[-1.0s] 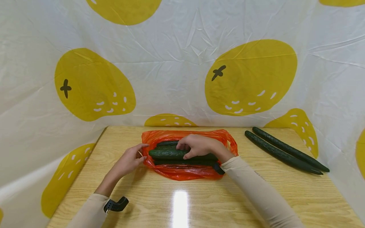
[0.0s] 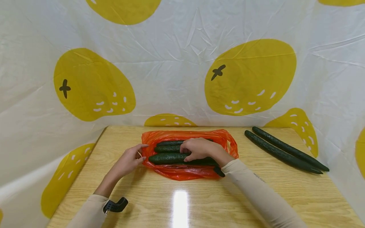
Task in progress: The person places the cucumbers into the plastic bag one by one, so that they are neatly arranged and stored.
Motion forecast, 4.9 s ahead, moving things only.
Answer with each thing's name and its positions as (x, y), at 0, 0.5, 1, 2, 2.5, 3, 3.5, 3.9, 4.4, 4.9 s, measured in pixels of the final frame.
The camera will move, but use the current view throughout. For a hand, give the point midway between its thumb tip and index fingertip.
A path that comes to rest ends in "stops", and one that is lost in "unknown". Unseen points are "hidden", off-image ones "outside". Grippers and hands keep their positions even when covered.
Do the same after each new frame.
right hand: (186, 159) (190, 158) (202, 152) (237, 142) (251, 143) (264, 144) (275, 147) (277, 149) stops

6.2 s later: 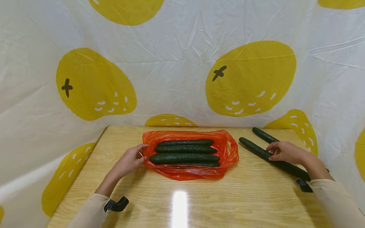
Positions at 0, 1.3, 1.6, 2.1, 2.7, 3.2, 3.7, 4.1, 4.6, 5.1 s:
long curved green cucumber: (274, 160) (275, 159) (276, 155) (269, 147) (257, 144) (247, 143) (237, 141) (229, 141) (218, 141) (210, 143)
right hand: (272, 156) (272, 158) (272, 152) (264, 145) (253, 143) (244, 143) (234, 142) (227, 141) (219, 142) (210, 145)

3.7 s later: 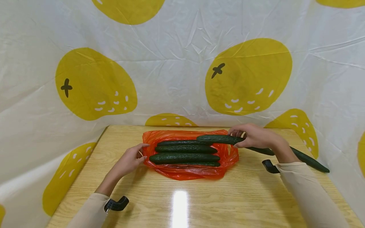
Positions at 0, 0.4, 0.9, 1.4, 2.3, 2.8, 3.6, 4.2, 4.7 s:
long curved green cucumber: (237, 141) (229, 140) (218, 140) (210, 143) (195, 145) (190, 147) (187, 148) (188, 152) (187, 151)
right hand: (235, 141) (228, 141) (219, 142) (211, 145) (195, 147) (189, 147) (184, 149) (191, 148) (204, 145)

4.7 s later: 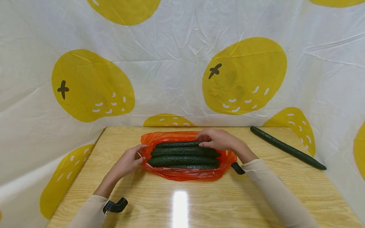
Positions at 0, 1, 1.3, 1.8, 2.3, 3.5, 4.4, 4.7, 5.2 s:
long slender green cucumber: (287, 148) (287, 148) (287, 148) (287, 148) (287, 148) (286, 148) (284, 148) (283, 152) (280, 153)
right hand: (202, 144) (244, 137) (254, 137) (267, 137) (271, 136) (276, 138) (275, 142) (273, 144) (272, 148)

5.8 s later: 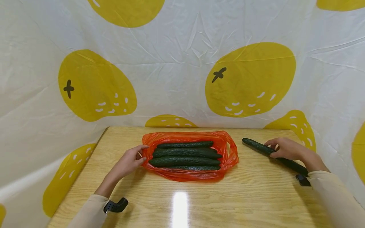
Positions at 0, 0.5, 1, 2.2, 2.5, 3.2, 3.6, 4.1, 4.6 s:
long slender green cucumber: (279, 156) (276, 150) (270, 145) (244, 133) (236, 131) (217, 130) (208, 132) (196, 134) (191, 137)
right hand: (271, 152) (267, 147) (262, 143) (238, 130) (230, 129) (212, 130) (202, 132) (190, 135) (184, 138)

